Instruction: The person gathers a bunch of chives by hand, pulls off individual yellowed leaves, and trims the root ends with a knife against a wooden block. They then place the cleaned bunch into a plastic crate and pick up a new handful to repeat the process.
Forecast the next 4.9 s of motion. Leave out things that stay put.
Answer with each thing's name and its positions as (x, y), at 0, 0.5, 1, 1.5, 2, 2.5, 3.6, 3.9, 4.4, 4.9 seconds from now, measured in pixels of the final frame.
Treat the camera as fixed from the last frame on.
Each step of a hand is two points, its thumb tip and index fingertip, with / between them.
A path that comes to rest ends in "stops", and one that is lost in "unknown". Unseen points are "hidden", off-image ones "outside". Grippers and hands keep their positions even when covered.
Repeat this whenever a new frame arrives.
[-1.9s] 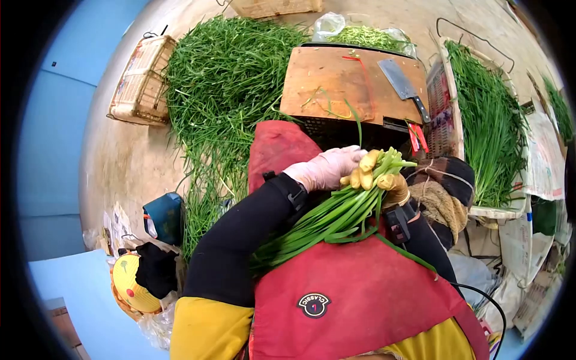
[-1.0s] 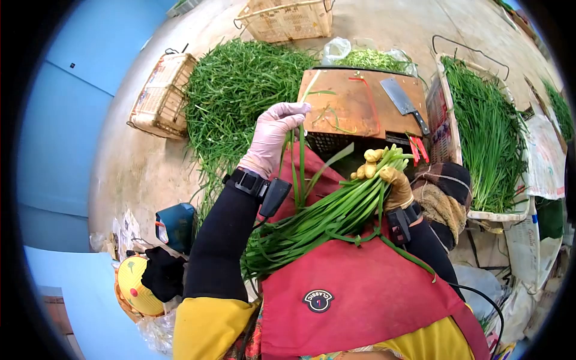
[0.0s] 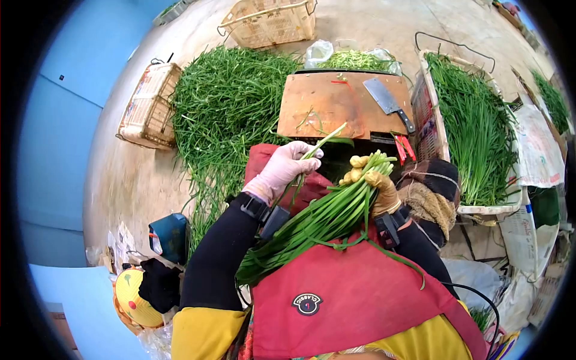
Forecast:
bunch of green chives: (324, 216) (333, 210) (335, 211) (330, 212) (300, 230) (299, 226) (310, 221) (310, 215) (311, 201) (315, 197)
single chive stalk: (301, 164) (320, 174) (333, 174) (315, 170) hidden hidden hidden hidden hidden hidden
left hand: (318, 161)/(319, 151) (332, 174)/(333, 164) (335, 173)/(335, 171) (322, 167)/(322, 167) (166, 212)/(168, 213) (183, 236)/(179, 234) (301, 149)/(292, 127) (323, 167)/(344, 176) (311, 184)/(341, 182) (314, 179)/(340, 177)
right hand: (372, 173)/(356, 158) (368, 167)/(354, 151) (366, 167)/(350, 149) (360, 168)/(348, 154) (359, 164)/(348, 151) (357, 165)/(347, 151) (350, 170)/(339, 152) (354, 146)/(343, 131) (378, 127)/(345, 118) (385, 111)/(364, 106)

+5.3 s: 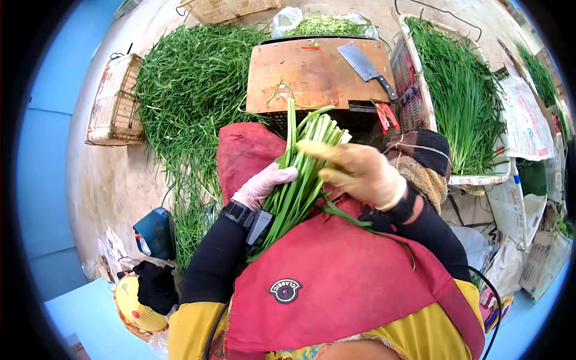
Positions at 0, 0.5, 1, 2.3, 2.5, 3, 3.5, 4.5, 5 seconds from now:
bunch of green chives: (295, 187) (296, 186) (303, 184) (283, 185) stops
left hand: (296, 171)/(313, 155) (300, 187)/(310, 161) (303, 191)/(313, 163) (278, 181)/(287, 153) (278, 181)/(287, 154) (281, 181)/(290, 155) (280, 178)/(292, 154) (287, 177)/(293, 151) (270, 146)/(272, 139)
right hand: (330, 169)/(315, 148) (352, 141)/(347, 147) (363, 135)/(362, 137) (325, 154)/(317, 129) (318, 150)/(313, 121) (330, 159)/(314, 123) (317, 173)/(304, 164) (306, 157)/(290, 139) (306, 144)/(297, 117)

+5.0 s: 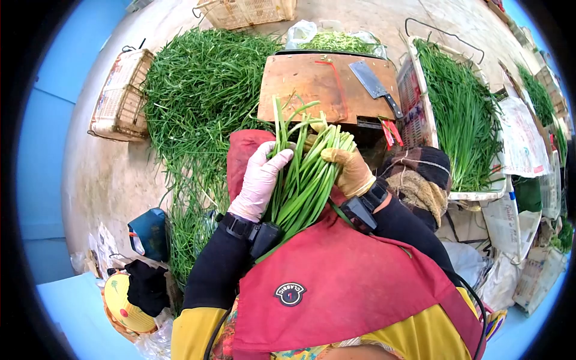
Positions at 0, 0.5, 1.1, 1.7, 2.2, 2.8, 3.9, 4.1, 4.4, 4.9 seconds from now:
bunch of green chives: (301, 187) (307, 184) (315, 185) (320, 194) (317, 197) (312, 199) (277, 221) (277, 226) stops
few loose chive stalks: hidden hidden hidden hidden hidden hidden (170, 202) (175, 221) (167, 234) hidden
left hand: (290, 151)/(291, 145) (299, 146)/(299, 141) (319, 171)/(314, 140) (317, 179)/(324, 161) (327, 169)/(324, 152) (331, 167)/(328, 159) (128, 173)/(134, 172) (126, 198)/(130, 199) (143, 248)/(149, 247) (179, 258)/(183, 260)
right hand: (325, 151)/(317, 126) (332, 156)/(319, 126) (330, 154)/(324, 130) (339, 152)/(320, 131) (348, 168)/(318, 129) (339, 163)/(318, 131) (328, 157)/(316, 138) (328, 158)/(316, 139) (325, 157)/(316, 138) (323, 155)/(313, 139)

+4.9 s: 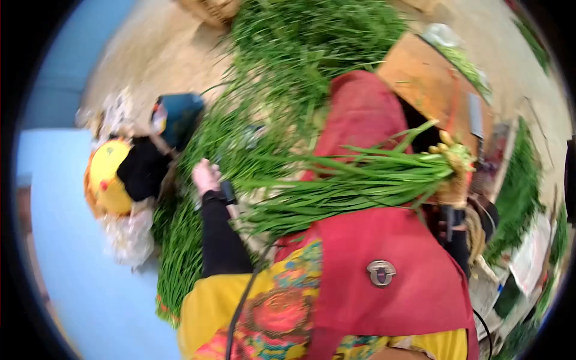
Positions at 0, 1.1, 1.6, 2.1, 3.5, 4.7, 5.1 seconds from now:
bunch of green chives: (360, 184) (431, 184) (455, 200) (444, 201) (439, 187) (438, 177) (445, 174)
left hand: (206, 155)/(210, 159) (487, 138)/(482, 125) (496, 186)/(487, 176) (485, 207)/(484, 188) (449, 202)/(455, 182) (449, 184)/(450, 170) (471, 168)/(471, 141)
right hand: (451, 153)/(443, 133) (476, 169)/(464, 141) (478, 180)/(479, 152) (473, 177)/(476, 155) (508, 219)/(506, 212) (499, 162)/(496, 146) (470, 165)/(464, 142)

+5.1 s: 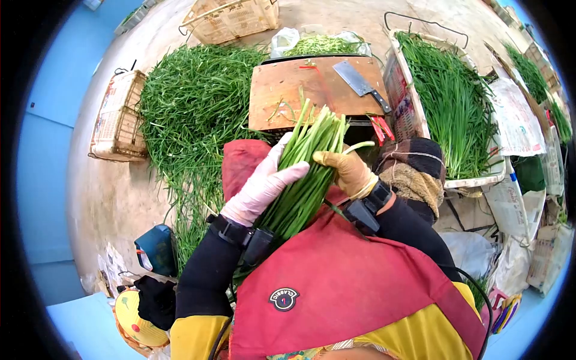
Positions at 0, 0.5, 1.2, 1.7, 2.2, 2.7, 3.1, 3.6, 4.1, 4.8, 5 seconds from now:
bunch of green chives: (300, 184) (299, 190) (306, 189) (314, 185) (311, 187) (313, 188) (306, 188) (301, 188) (302, 192) (298, 193) (293, 194)
left hand: (309, 164)/(306, 134) (299, 187)/(314, 168) (303, 183)/(324, 173) (317, 201)/(329, 176) (312, 199)/(320, 175) (312, 200)/(320, 176) (304, 197)/(314, 176) (301, 188)/(311, 166) (305, 183)/(294, 158) (277, 165)/(272, 165) (279, 160)/(274, 157)
right hand: (319, 154)/(309, 138) (321, 184)/(305, 159) (339, 167)/(324, 152) (358, 139)/(352, 132) (368, 132)/(361, 129) (358, 144)/(359, 145) (370, 190)/(369, 182) (325, 164)/(313, 143) (323, 151)/(305, 130) (320, 147)/(308, 126) (319, 150)/(306, 125)

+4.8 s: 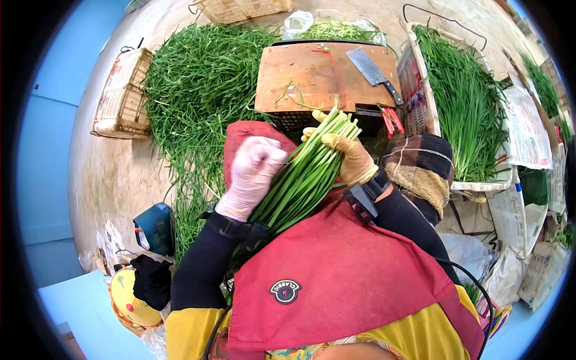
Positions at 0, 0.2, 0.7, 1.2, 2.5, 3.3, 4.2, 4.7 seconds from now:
bunch of green chives: (301, 182) (296, 182) (294, 188) (296, 194) (300, 193) (297, 193) (301, 188) (298, 184)
left hand: (282, 150)/(277, 150) (284, 146)/(279, 142) (299, 138)/(295, 138) (286, 120)/(281, 118) (364, 130)/(351, 111) (361, 138)/(355, 121) (354, 126)/(350, 115) (349, 122)/(342, 112)
right hand: (329, 135)/(318, 112) (328, 139)/(315, 110) (320, 141)/(310, 116) (320, 145)/(309, 122) (325, 143)/(319, 121) (331, 134)/(327, 118) (339, 135)/(335, 121) (336, 134)/(334, 119)

